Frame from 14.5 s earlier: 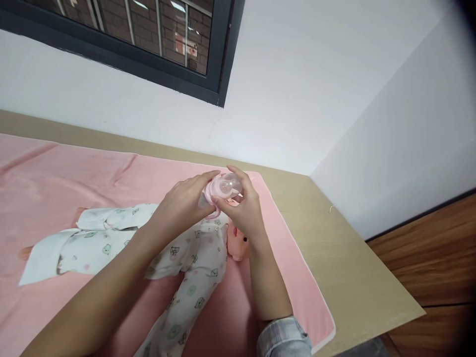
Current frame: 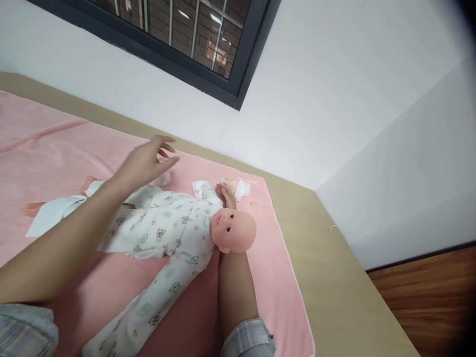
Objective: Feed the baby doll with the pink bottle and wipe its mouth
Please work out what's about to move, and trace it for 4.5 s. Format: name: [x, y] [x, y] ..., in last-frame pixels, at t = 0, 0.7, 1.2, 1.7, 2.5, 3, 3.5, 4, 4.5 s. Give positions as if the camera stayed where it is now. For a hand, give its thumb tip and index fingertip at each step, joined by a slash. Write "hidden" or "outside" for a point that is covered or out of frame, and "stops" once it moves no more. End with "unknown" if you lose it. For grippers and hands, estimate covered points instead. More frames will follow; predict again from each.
white tissue: [242, 188] [242, 188] [242, 188] [242, 188] [244, 190] [252, 197] [244, 190] [227, 201] [219, 231]

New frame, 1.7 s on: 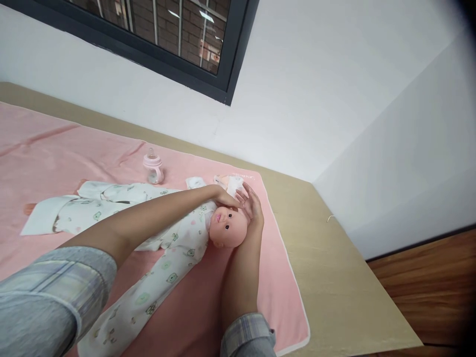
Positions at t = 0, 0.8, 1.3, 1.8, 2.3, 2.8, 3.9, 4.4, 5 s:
white tissue: [234, 184] [236, 184] [242, 189] [230, 181] [211, 192] [206, 222] [210, 213] [213, 211] [213, 215]
left hand: [244, 213]/[237, 217] [237, 194]/[235, 193] [242, 187]/[247, 187] [230, 186]/[226, 184] [217, 189]/[217, 189] [214, 219]/[217, 222] [211, 212]/[214, 216] [214, 206]/[218, 213] [214, 211]/[221, 217]
right hand: [249, 189]/[244, 183] [250, 189]/[246, 183] [245, 190]/[246, 186] [239, 177]/[239, 180] [225, 197]/[224, 177] [236, 197]/[232, 190] stops

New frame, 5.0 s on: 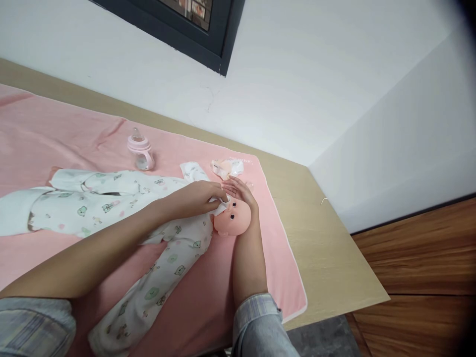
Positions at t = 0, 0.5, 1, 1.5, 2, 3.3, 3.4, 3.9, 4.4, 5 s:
white tissue: [219, 206] [221, 205] [215, 206] [214, 210] [215, 204] [220, 205] [221, 206] [217, 180] [201, 173] [232, 181]
left hand: [218, 201]/[225, 206] [218, 200]/[224, 204] [213, 202]/[218, 208] [213, 207]/[212, 213] [214, 201]/[216, 206] unknown
right hand: [233, 182]/[230, 177] [233, 182]/[230, 177] [233, 182]/[230, 178] [232, 182]/[230, 178] [233, 182]/[230, 178] [234, 182]/[230, 178] [234, 182]/[231, 178] [238, 178]/[234, 175] [215, 179]/[207, 185] [240, 178]/[236, 172]

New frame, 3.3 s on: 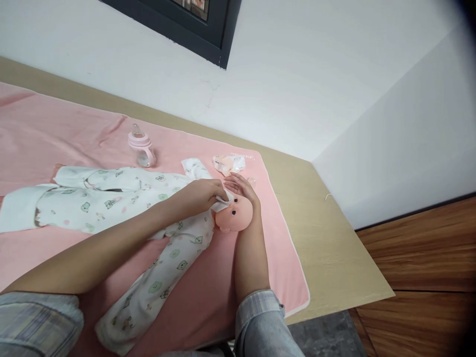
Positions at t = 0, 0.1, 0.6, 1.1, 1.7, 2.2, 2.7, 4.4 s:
pink baby bottle: [141, 147] [141, 147] [141, 147] [141, 147] [141, 147] [138, 146] hidden [201, 174]
clear bottle cap: hidden hidden hidden hidden hidden hidden [253, 179] [218, 162]
white tissue: [221, 201] [222, 201] [217, 176] [201, 169] [233, 177] [218, 158] [218, 158] hidden
right hand: [235, 178]/[232, 174] [235, 178]/[232, 174] [240, 174]/[236, 170] [216, 175]/[207, 181] [242, 174]/[238, 167] [230, 164]/[229, 156] [251, 178]/[256, 171] [193, 187]/[224, 140]

